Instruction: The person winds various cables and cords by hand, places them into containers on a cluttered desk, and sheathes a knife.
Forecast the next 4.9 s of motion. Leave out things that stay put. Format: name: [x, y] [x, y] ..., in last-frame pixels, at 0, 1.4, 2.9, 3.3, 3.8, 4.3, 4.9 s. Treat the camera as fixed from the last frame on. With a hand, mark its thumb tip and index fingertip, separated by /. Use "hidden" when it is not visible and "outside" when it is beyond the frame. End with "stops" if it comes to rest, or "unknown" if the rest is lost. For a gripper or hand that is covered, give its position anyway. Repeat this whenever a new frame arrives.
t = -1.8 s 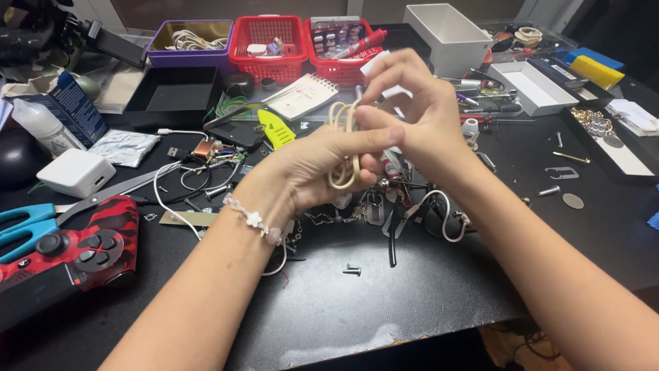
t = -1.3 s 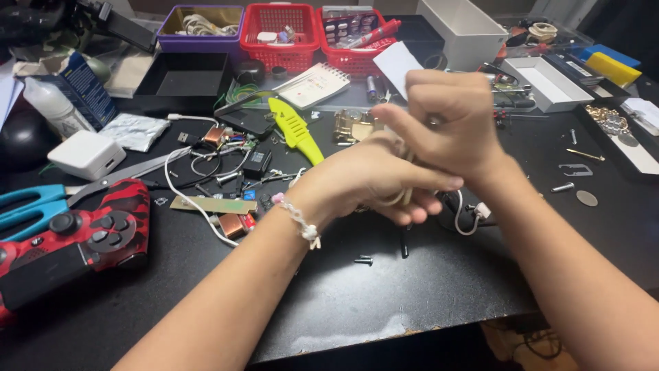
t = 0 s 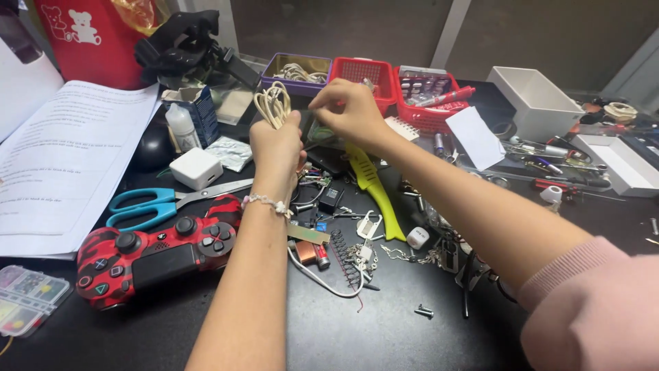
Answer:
beige coiled cable: [274, 111] [435, 173] [426, 119] [441, 159] [458, 159] [405, 118] [413, 140]
green rubber band: hidden hidden [419, 120] [414, 122] [407, 124] [400, 126] hidden
left hand: [296, 114]/[301, 129] [437, 203]/[420, 196] [418, 115]/[417, 130] [437, 151]/[426, 162] [462, 156]/[440, 168] [398, 100]/[395, 132] [405, 133]/[416, 145]
right hand: [316, 112]/[309, 104] [415, 189]/[412, 156] [518, 112]/[491, 104] [547, 72]/[444, 117] [559, 83]/[449, 108] [475, 116]/[445, 125] [431, 152]/[412, 136]

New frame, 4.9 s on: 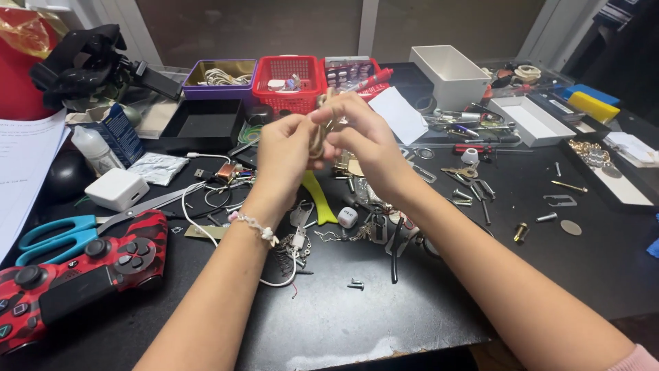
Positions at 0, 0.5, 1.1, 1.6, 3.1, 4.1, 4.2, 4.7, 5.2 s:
beige coiled cable: [321, 126] [310, 134] [343, 135] [338, 146] [326, 143] [319, 132] [315, 134] [313, 153] [329, 133]
green rubber band: hidden hidden hidden hidden [337, 142] [315, 131] [317, 130] [337, 129] [332, 123]
left hand: [317, 121]/[330, 130] [319, 140]/[330, 117] [343, 137]/[344, 145] [345, 149]/[351, 156] [311, 125]/[319, 127] [307, 124]/[314, 119] [308, 115]/[312, 119] [335, 148]/[323, 146] [339, 146]/[312, 130]
right hand: [334, 134]/[316, 122] [329, 144]/[307, 133] [401, 81]/[352, 104] [402, 77]/[336, 123] [366, 100]/[326, 115] [391, 64]/[324, 100] [395, 65]/[341, 94] [386, 67]/[319, 104] [412, 56]/[343, 98]

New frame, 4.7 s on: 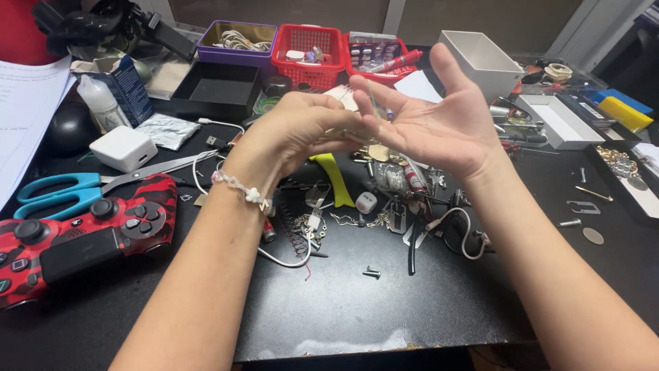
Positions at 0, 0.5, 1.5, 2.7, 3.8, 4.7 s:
beige coiled cable: [345, 132] [365, 111] [359, 99] [360, 98] [227, 37] hidden
green rubber band: [373, 108] [368, 102] [349, 102] hidden hidden hidden
knife with lime-green handle: [332, 168] [332, 168] [332, 168] [332, 168] [332, 168] [333, 182]
left hand: [369, 129]/[356, 125] [373, 127]/[346, 107] [383, 116]/[361, 92] [369, 119]/[354, 113] [264, 100]/[271, 86] [314, 194]/[330, 186]
right hand: [436, 44]/[356, 79] [464, 35]/[381, 76] [372, 108]/[360, 119] [359, 87]/[364, 94] [278, 54]/[257, 48] [360, 189]/[357, 184]

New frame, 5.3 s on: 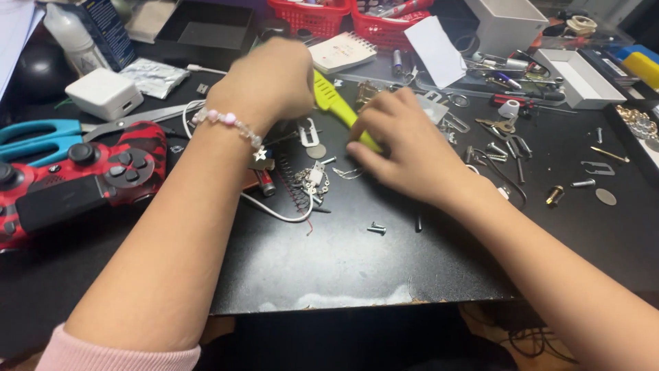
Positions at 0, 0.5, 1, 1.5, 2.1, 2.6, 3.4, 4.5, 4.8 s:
knife with lime-green handle: [347, 115] [348, 107] [425, 124] [429, 319] [515, 341] [453, 339] [446, 341] [446, 350] [444, 348]
lime-green slotted knife sheath: [323, 91] [318, 86] [386, 86] [308, 165] outside [393, 334] [382, 335] [385, 348] [382, 350]
left hand: [292, 92]/[295, 97] [303, 73]/[283, 72] [308, 62]/[306, 88] [260, 155]/[252, 147] [441, 368]/[430, 354] [448, 343]/[441, 345] [440, 322]/[432, 322] stops
right hand: [348, 151]/[354, 143] [359, 125]/[351, 116] [421, 116]/[393, 130] outside outside [472, 370]/outside [441, 332]/outside [439, 338]/outside [438, 336]/outside

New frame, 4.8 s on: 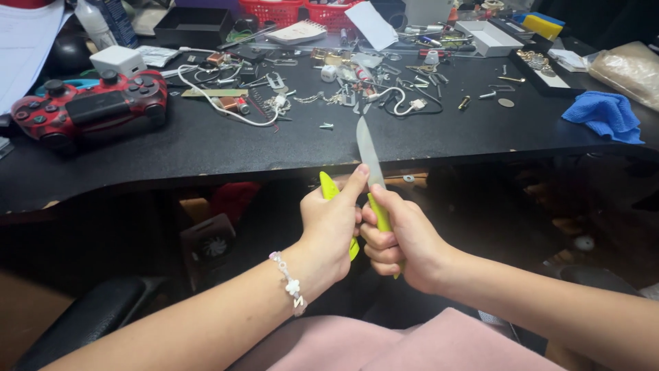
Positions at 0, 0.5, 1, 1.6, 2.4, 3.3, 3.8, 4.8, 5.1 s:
knife with lime-green handle: [376, 188] [380, 185] [383, 184] [378, 191] [392, 191] [458, 177] [475, 199] [525, 194] [536, 189]
lime-green slotted knife sheath: [338, 211] [347, 197] [355, 218] [347, 205] [358, 216] [418, 190] [438, 218] [482, 214] [493, 190]
left hand: [367, 166]/[370, 183] [371, 171]/[379, 195] [372, 175]/[381, 193] [368, 181]/[373, 191] [382, 179]/[387, 195] [447, 164]/[443, 180] [467, 186]/[469, 204] [519, 178]/[517, 195] [533, 177]/[529, 193]
right hand: [373, 185]/[373, 218] [375, 182]/[376, 216] [378, 184]/[379, 217] [376, 190]/[379, 223] [385, 189]/[384, 222] [452, 175]/[451, 202] [480, 193]/[483, 227] [526, 191]/[529, 221] [539, 189]/[541, 219]

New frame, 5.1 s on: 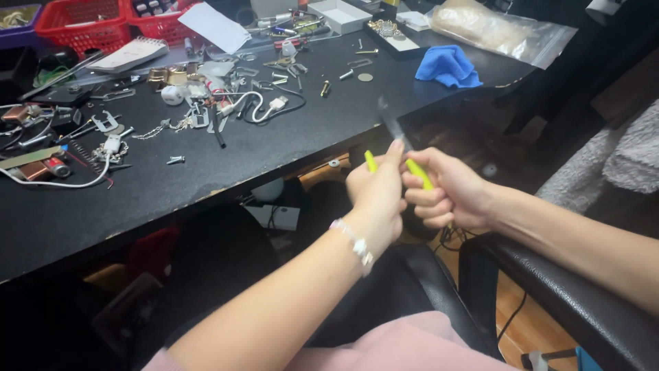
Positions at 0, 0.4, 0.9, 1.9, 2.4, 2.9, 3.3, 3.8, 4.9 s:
knife with lime-green handle: [408, 155] [401, 164] [403, 156] [411, 149] [427, 147] [435, 149] [398, 146] [325, 141] [263, 207]
lime-green slotted knife sheath: [373, 167] [367, 179] [368, 168] [376, 157] [395, 149] [360, 200] [314, 141] [191, 130] [56, 166]
left hand: [399, 145]/[404, 160] [390, 153]/[397, 168] [396, 147]/[399, 161] [404, 136]/[408, 153] [410, 132]/[417, 143] [351, 154]/[366, 166] [288, 120]/[290, 103] [122, 93]/[136, 100] outside
right hand: [411, 153]/[420, 181] [403, 161]/[416, 188] [405, 155]/[415, 182] [411, 146]/[419, 172] [423, 133]/[428, 169] [434, 139]/[429, 165] [406, 139]/[395, 134] [331, 143]/[346, 132] [268, 204]/[278, 215]

